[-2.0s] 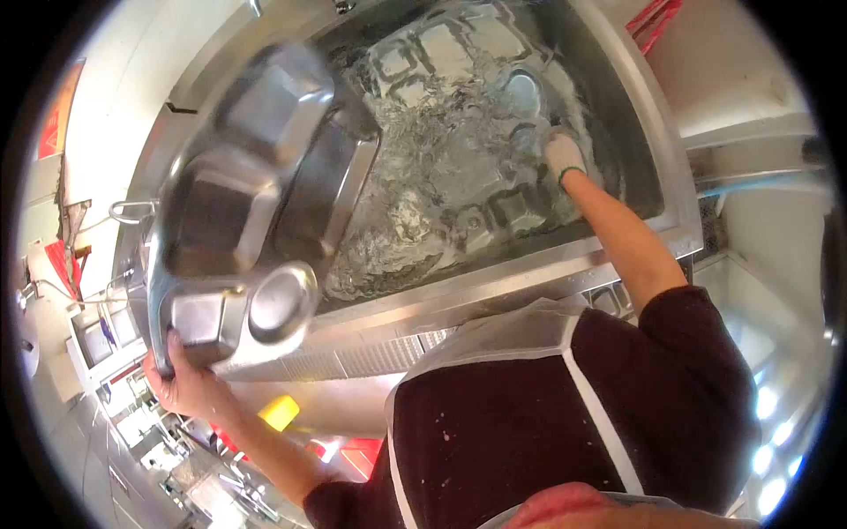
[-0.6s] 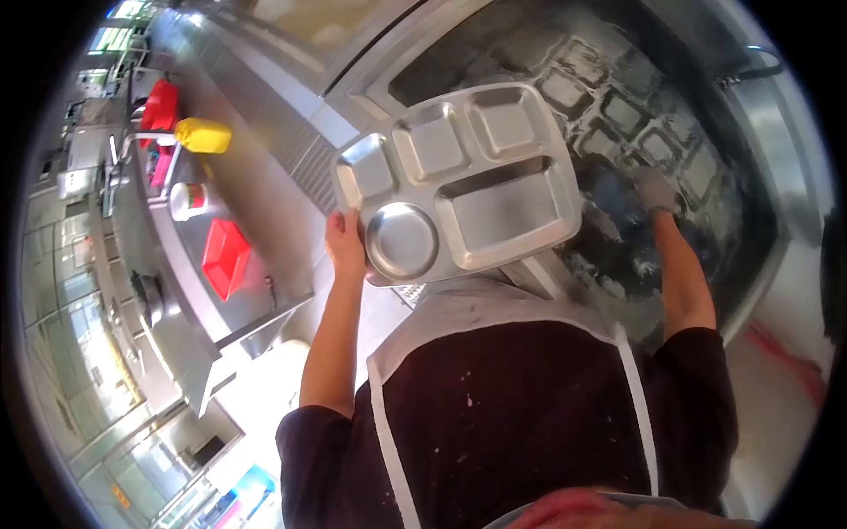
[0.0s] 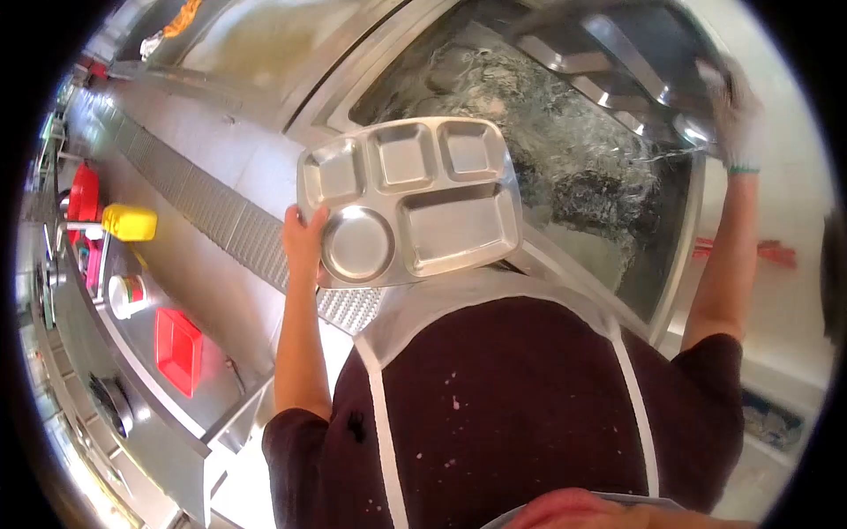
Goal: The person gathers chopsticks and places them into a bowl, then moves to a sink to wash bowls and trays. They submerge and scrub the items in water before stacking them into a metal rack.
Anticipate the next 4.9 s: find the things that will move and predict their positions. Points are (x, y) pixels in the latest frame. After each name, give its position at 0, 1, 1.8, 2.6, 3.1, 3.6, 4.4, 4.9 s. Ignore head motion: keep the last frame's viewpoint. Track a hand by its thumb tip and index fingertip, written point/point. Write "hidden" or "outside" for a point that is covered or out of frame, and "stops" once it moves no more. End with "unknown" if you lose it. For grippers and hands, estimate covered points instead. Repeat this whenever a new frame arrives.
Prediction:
steel compartment tray: (615, 73) (394, 208) (400, 192) hidden hidden hidden hidden hidden
steel compartment tray: hidden (587, 210) (621, 129) (409, 174) (398, 194) (375, 220) (405, 191) hidden
steel compartment tray: hidden hidden hidden hidden hidden (533, 129) (629, 121) (418, 173)
left hand: (324, 209)/(305, 208) (297, 204)/(303, 211) (299, 204)/(302, 211) (300, 203)/(307, 213) (302, 206)/(292, 203) (291, 208)/(284, 215) (310, 226)/(307, 226) (282, 219)/(303, 219)
right hand: (708, 71)/(710, 55) (601, 165)/(598, 160) (671, 105)/(677, 95) (505, 187)/(494, 182) (560, 174)/(567, 170) (502, 176)/(501, 173) (706, 111)/(699, 87) (353, 298)/(352, 291)

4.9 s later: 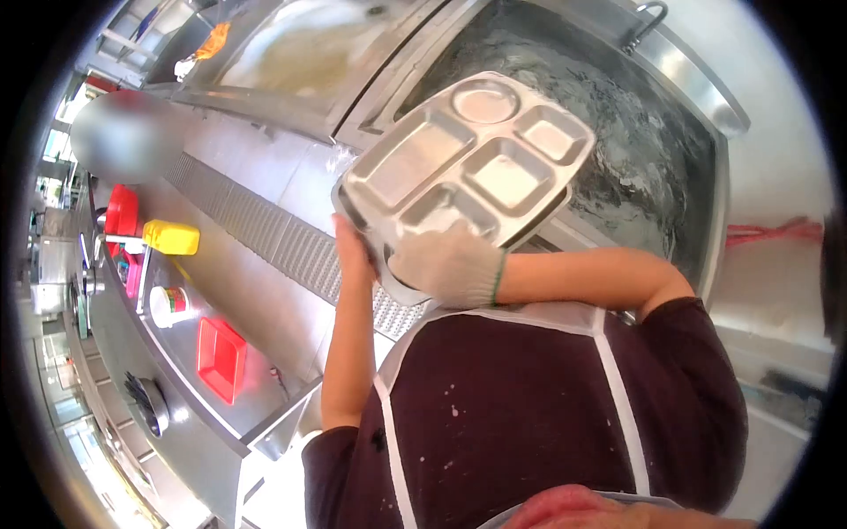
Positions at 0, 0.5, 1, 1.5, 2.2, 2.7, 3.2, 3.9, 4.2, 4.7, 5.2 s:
steel compartment tray: (466, 169) (450, 192) (436, 205) (447, 187) (445, 183) (391, 206) hidden hidden hidden hidden hidden
steel compartment tray: hidden (521, 79) (521, 79) (576, 108) (648, 66) (554, 137) (462, 178) (401, 223) (431, 201) (457, 165) hidden
steel compartment tray: hidden hidden hidden hidden hidden hidden hidden (639, 144) (641, 151) (601, 65) (456, 155)
left hand: (340, 215)/(358, 217) (361, 218)/(360, 217) (349, 206)/(341, 219) (354, 200)/(350, 204) (357, 195)/(351, 196) (323, 194)/(354, 189) (366, 207)/(360, 210) (340, 206)/(335, 211) (351, 195)/(343, 202) (363, 183)/(356, 187) (302, 179)/(346, 176)
right hand: (417, 273)/(416, 267) (563, 106)/(555, 96) (529, 110)/(541, 115) (605, 131)/(597, 136) (723, 50)/(721, 60) (554, 98)/(540, 107) (603, 83)/(595, 80) (613, 151)/(612, 146) (613, 179)/(613, 179) (673, 82)/(671, 76) (561, 206)/(550, 199)

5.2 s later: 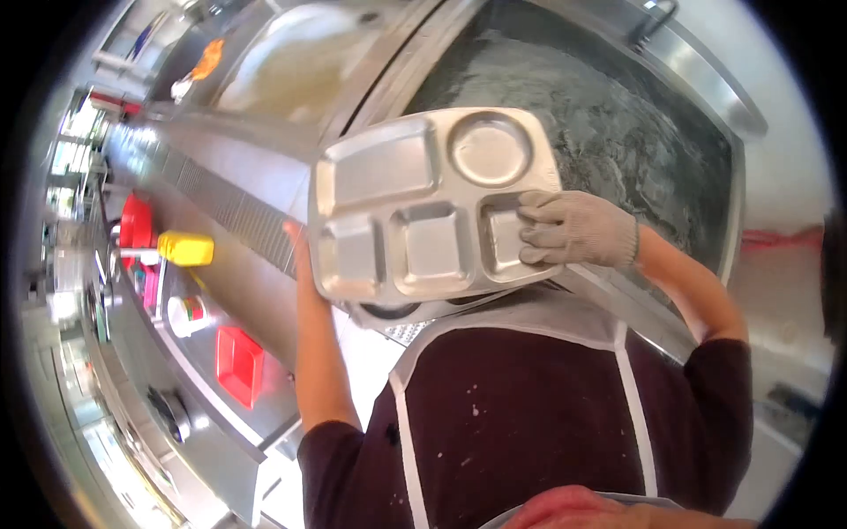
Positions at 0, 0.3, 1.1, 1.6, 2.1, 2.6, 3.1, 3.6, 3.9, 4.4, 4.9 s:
steel compartment tray: (434, 205) (447, 211) (432, 211) (447, 187) (430, 244) hidden hidden hidden hidden hidden hidden
steel compartment tray: hidden hidden (585, 168) (641, 154) (429, 146) (414, 207) (446, 197) (487, 147) (623, 200) (675, 423) (649, 483)
left hand: (291, 224)/(336, 214) (321, 230)/(326, 235) (321, 239)/(322, 249) (343, 221)/(331, 212) (336, 215)/(332, 204) (325, 230)/(340, 225) (327, 235)/(348, 234) (363, 207)/(387, 197) (472, 217)/(508, 214) (558, 335)/(594, 343) (594, 385)/(604, 389)
right hand: (546, 257)/(534, 250) (622, 159)/(604, 141) (578, 198)/(578, 193) (660, 138)/(667, 146) (552, 175)/(544, 170) (507, 229)/(500, 157) (525, 165)/(510, 156) (572, 206)/(573, 140) (618, 409)/(655, 355) outside outside

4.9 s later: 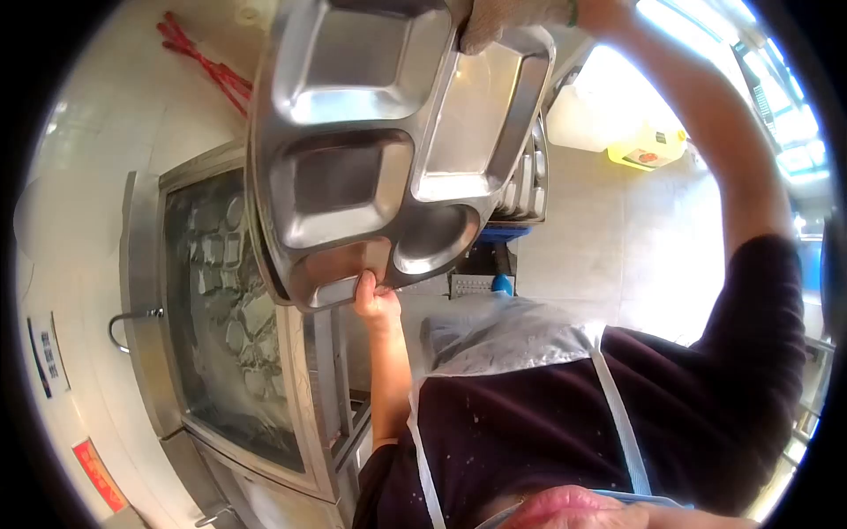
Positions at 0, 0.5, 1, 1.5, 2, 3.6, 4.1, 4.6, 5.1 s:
steel compartment tray: (397, 152) (432, 125) (494, 156) hidden hidden hidden hidden hidden hidden
steel compartment tray: hidden hidden hidden hidden hidden hidden (244, 313) (244, 313) (255, 338)
left hand: (362, 276)/(366, 257) (391, 194)/(386, 191) (451, 227)/(433, 216) (423, 191)/(415, 184) (438, 167)/(421, 152) (296, 399)/(277, 398) (296, 385)/(295, 382) (291, 385)/(285, 386) (285, 391)/(278, 399)
right hand: (482, 51)/(437, 5) (472, 87)/(457, 71) (480, 99)/(483, 86) (516, 113)/(510, 95) (499, 144)/(506, 140) (482, 267)/(484, 262) (267, 290)/(265, 284) (295, 264)/(301, 259) (276, 326)/(280, 334)

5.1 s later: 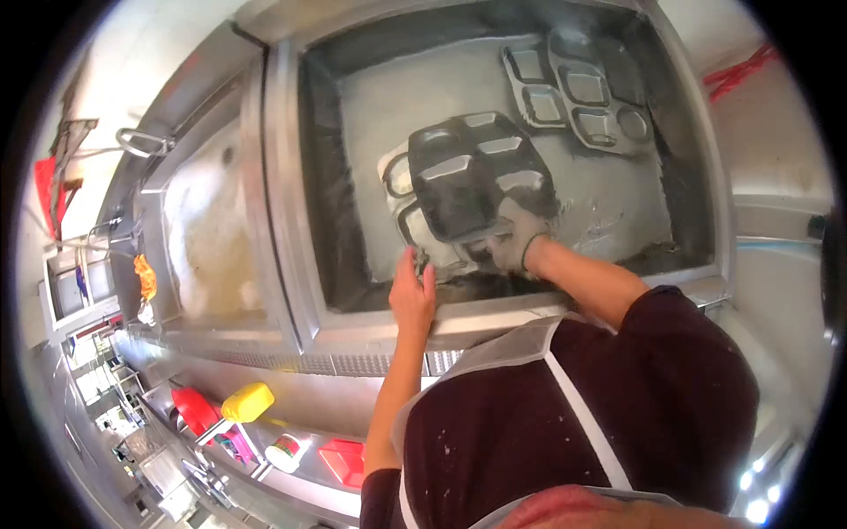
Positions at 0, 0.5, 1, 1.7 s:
steel compartment tray: (476, 175) (396, 287) (383, 240) (306, 320)
left hand: (432, 268)/(410, 251) (353, 322)/(374, 300) (344, 287)/(343, 282) (261, 442)/(262, 436)
right hand: (505, 210)/(493, 214) (398, 298)/(382, 325) (467, 240)/(461, 233) (492, 227)/(494, 226)

